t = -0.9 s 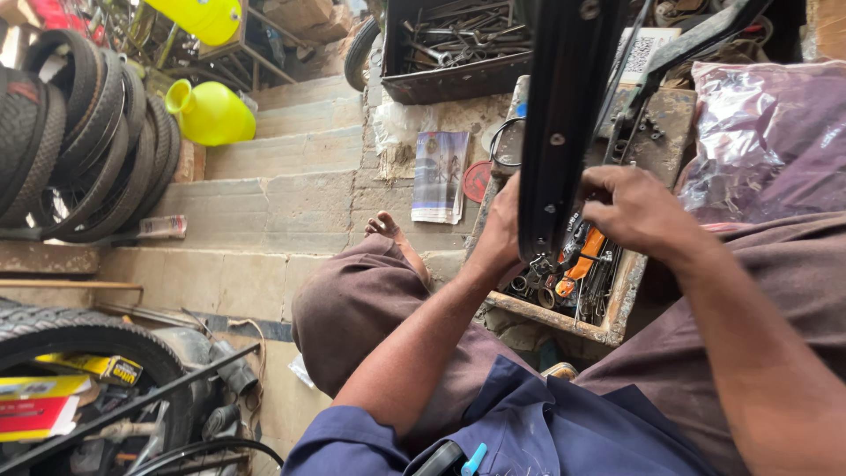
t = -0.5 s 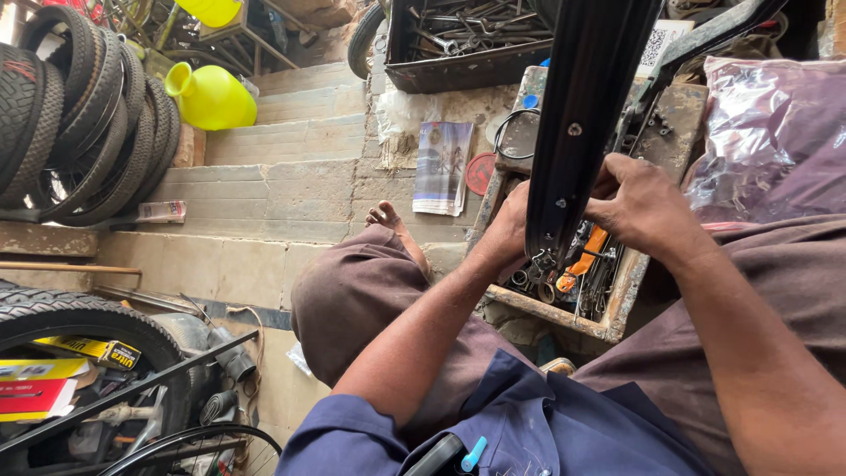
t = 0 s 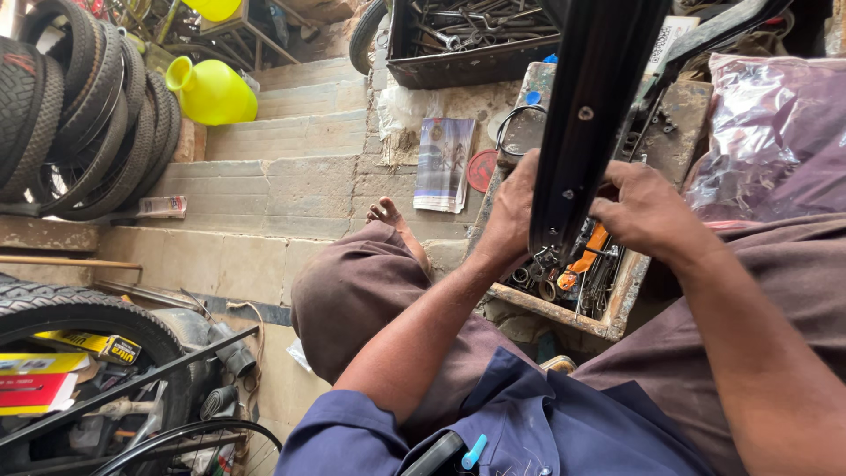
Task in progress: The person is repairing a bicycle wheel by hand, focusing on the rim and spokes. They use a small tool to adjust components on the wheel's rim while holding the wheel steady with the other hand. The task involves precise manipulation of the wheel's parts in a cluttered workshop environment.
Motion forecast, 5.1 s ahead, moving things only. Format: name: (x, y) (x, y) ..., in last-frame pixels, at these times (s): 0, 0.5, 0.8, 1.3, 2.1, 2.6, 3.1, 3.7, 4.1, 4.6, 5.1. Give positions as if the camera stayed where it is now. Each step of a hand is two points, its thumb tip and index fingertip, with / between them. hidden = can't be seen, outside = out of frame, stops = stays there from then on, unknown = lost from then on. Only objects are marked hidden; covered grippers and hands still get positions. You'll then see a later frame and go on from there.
black spoked bicycle wheel: (591, 119) (619, 118) (604, 118) (611, 115) (621, 129) (672, 119) (657, 118) (658, 120) (656, 114) (661, 97) (660, 98)
left hand: (570, 189)/(562, 163) (572, 177)/(570, 158) (576, 187)/(564, 158) (569, 167)/(586, 157) (575, 180)/(566, 156) (589, 172)/(582, 154) (594, 172)/(588, 154) (592, 170)/(586, 153) (591, 172)/(591, 164) (589, 174)/(581, 151) (590, 173)/(591, 156)
right hand: (580, 206)/(573, 190) (591, 210)/(597, 197) (583, 203)/(587, 191) (581, 192)/(587, 185) (577, 199)/(580, 192) (589, 189)/(582, 170) (598, 170)/(598, 155) (597, 183)/(592, 169) (608, 205)/(602, 176) (595, 183)/(598, 164) (599, 184)/(608, 184)

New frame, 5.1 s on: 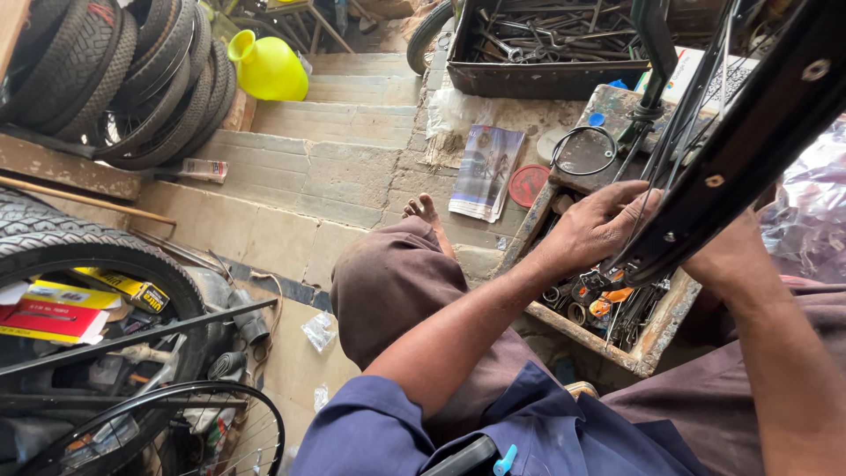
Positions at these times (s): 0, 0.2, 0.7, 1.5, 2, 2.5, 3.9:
right hand: (652, 215)/(660, 216) (647, 209)/(653, 224) (639, 223)/(632, 218) (642, 228)/(646, 213) (645, 217)/(641, 197) (661, 210)/(669, 191) (638, 233)/(645, 218)

